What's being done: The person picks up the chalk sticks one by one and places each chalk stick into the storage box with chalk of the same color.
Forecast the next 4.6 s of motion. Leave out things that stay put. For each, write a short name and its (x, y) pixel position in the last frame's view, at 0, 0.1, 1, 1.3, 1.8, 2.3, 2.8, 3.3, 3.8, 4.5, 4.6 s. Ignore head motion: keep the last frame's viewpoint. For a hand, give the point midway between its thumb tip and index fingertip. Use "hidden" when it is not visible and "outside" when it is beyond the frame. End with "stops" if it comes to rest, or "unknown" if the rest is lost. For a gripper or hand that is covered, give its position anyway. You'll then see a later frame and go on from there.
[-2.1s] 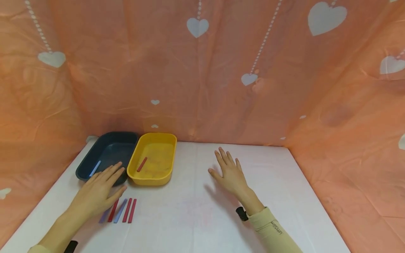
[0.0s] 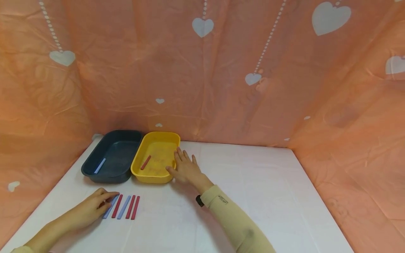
blue chalk stick: (111, 207) (111, 207) (108, 210) (109, 208) (112, 198) (114, 183) (117, 167) (117, 158) (119, 158) (120, 163) (120, 164)
left hand: (114, 201) (114, 201) (110, 200) (109, 199) (111, 190) (113, 175) (114, 160) (115, 152) (118, 151) (119, 158) (119, 158)

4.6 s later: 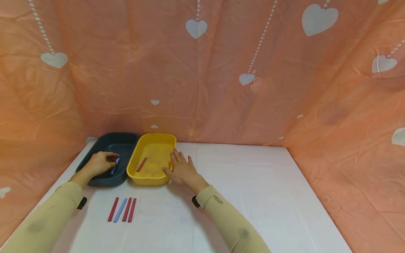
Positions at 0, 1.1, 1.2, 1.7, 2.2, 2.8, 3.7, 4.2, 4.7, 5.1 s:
left hand: (115, 161) (115, 163) (115, 163) (115, 160) (115, 162) (115, 176) (118, 201) (116, 203) (116, 202) (117, 198)

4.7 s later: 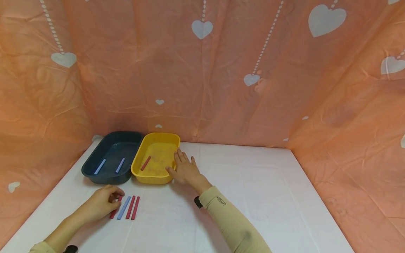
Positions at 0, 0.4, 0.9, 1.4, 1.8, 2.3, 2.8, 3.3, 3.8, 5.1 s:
red chalk stick: (116, 207) (117, 202) (120, 190) (125, 178) (136, 170) (148, 162) (155, 158) (162, 160) (163, 164) (162, 167)
left hand: (120, 200) (121, 195) (121, 183) (124, 172) (134, 164) (146, 156) (153, 152) (161, 154) (163, 158) (162, 160)

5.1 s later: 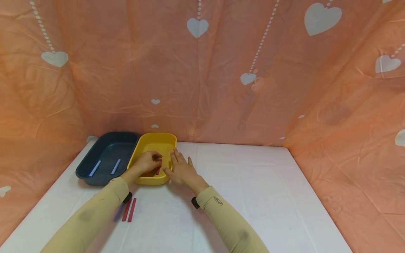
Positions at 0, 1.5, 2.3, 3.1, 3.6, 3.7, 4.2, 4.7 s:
blue chalk stick: (120, 212) (120, 212) (120, 212) (120, 210) (120, 210) (120, 210) (118, 209) (115, 195)
left hand: (158, 161) (142, 174) (125, 199) (124, 203) (123, 203) (123, 203) (121, 201) (116, 187)

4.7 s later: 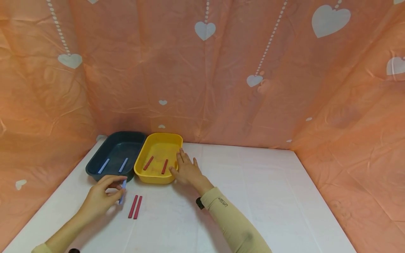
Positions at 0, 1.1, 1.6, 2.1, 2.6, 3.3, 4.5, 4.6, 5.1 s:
blue chalk stick: (122, 192) (118, 167) (116, 162) (116, 162) (117, 163) (119, 164) hidden hidden (117, 165)
left hand: (123, 185) (117, 161) (114, 156) (116, 157) (117, 158) (118, 160) (124, 158) (125, 158) (124, 164)

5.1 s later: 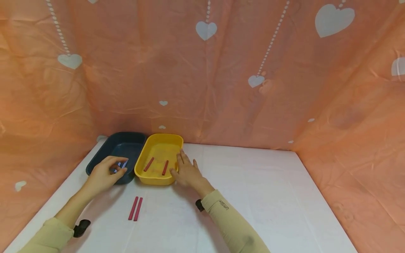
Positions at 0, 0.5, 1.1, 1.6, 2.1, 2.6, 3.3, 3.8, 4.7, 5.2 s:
red chalk stick: (133, 208) (133, 208) (133, 208) (133, 208) (133, 208) (132, 208) (131, 208) (131, 199) (138, 178) (147, 168)
left hand: (124, 166) (126, 180) (133, 195) (137, 202) (136, 204) (135, 203) (133, 202) (132, 195) (137, 173) (144, 163)

